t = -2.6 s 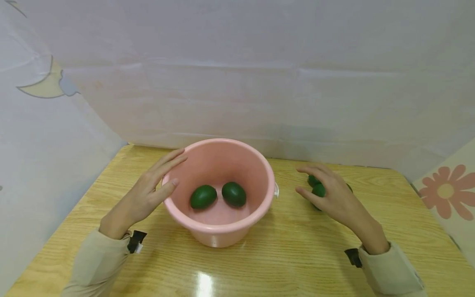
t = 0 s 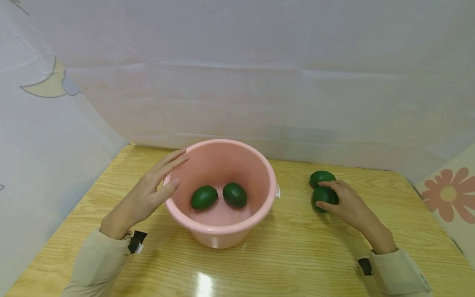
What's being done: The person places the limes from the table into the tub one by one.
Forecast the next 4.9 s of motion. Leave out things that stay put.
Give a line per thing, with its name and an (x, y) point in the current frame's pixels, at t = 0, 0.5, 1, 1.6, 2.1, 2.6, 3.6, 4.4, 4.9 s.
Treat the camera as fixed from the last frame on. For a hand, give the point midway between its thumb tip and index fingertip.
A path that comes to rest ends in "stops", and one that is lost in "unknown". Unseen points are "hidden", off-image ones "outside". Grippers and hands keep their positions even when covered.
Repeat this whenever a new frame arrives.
dark green lime: (324, 199) (322, 199) (319, 201) (318, 202) (318, 201) (318, 198) (315, 190) (310, 180) (304, 173)
right hand: (322, 195) (319, 198) (317, 202) (317, 206) (317, 204) (317, 200) (312, 192) (310, 182) (304, 175)

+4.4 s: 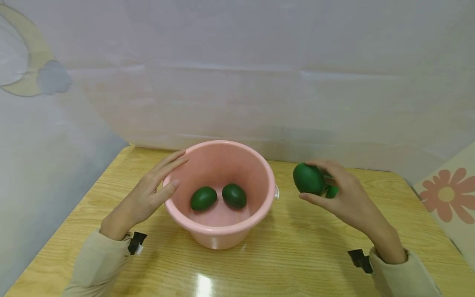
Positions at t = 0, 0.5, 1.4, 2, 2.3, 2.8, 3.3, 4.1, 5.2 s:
dark green lime: (309, 180) (302, 173) (277, 168) (262, 172) (255, 174) (247, 179) (242, 181) (239, 189) (239, 192)
right hand: (308, 182) (302, 174) (277, 172) (260, 176) (253, 179) (244, 184) (237, 186) (237, 194) (239, 197)

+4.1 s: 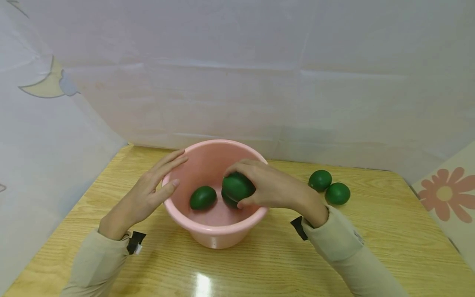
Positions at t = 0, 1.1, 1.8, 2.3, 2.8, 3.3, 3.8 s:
dark green lime: (238, 188) (238, 191) (206, 222) stops
right hand: (236, 193) (239, 196) (234, 188) (240, 182) (253, 179) (269, 178) (279, 180)

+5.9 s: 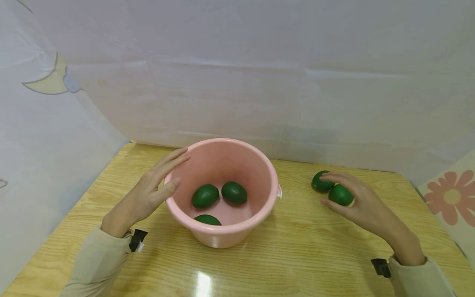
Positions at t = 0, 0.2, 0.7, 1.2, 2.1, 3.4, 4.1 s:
right hand: (326, 192) (327, 194) (333, 197) (336, 197) (340, 197) (341, 198) (340, 201)

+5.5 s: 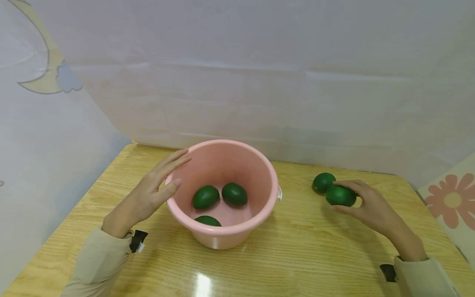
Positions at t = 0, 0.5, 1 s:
right hand: (339, 197) (336, 195) (331, 191)

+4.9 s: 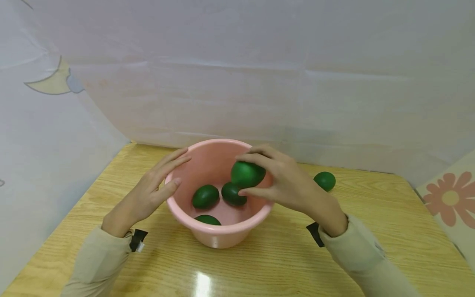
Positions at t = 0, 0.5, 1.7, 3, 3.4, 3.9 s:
dark green lime: (248, 173) (241, 179) (238, 190) (236, 220) stops
right hand: (243, 180) (236, 185) (234, 195) (231, 192) (232, 189) (234, 184)

